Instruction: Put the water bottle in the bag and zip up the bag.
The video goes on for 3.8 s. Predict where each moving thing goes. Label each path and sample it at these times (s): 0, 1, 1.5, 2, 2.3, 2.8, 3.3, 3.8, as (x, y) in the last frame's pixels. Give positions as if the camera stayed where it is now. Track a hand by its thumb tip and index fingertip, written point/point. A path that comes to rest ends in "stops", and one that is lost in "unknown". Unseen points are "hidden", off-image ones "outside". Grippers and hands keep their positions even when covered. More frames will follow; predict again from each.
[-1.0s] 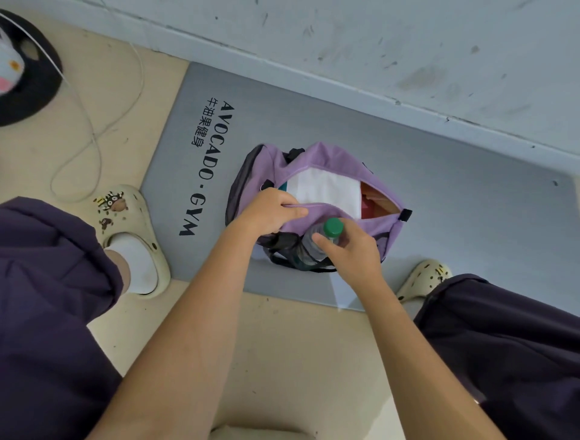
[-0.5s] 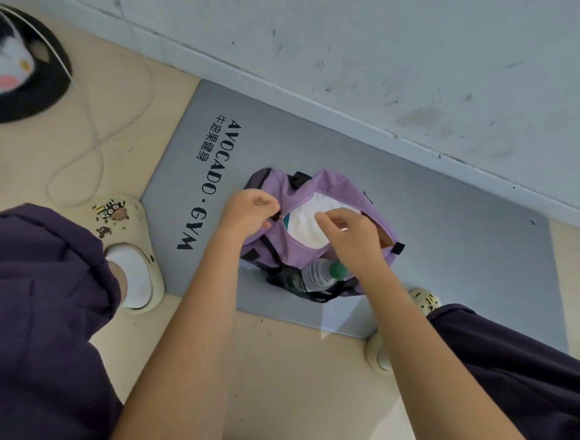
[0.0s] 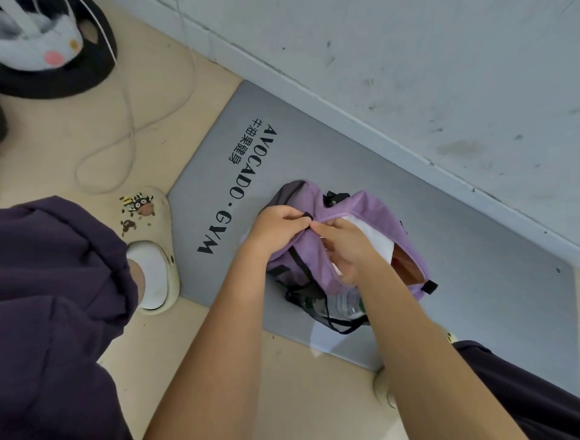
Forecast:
purple duffel bag: (343, 254) (349, 258) (361, 264) (369, 267) (364, 265) (364, 266) (374, 250) (378, 166)
clear water bottle with green cap: (344, 304) (344, 304) (344, 304) (344, 304) (344, 304) (344, 304) (369, 262) (372, 181)
left hand: (308, 219)/(309, 217) (340, 239)/(329, 243) (377, 248)/(365, 244) (371, 271)/(362, 271) (354, 255)/(347, 260) (340, 262)/(318, 214) (318, 175)/(298, 197) (326, 122)/(314, 133)
right hand: (310, 225)/(308, 231) (347, 244)/(359, 259) (396, 263)/(404, 274) (402, 273)/(413, 284) (423, 285)/(428, 298) (420, 287)/(440, 285) (452, 246)/(453, 250) (437, 180)/(440, 179)

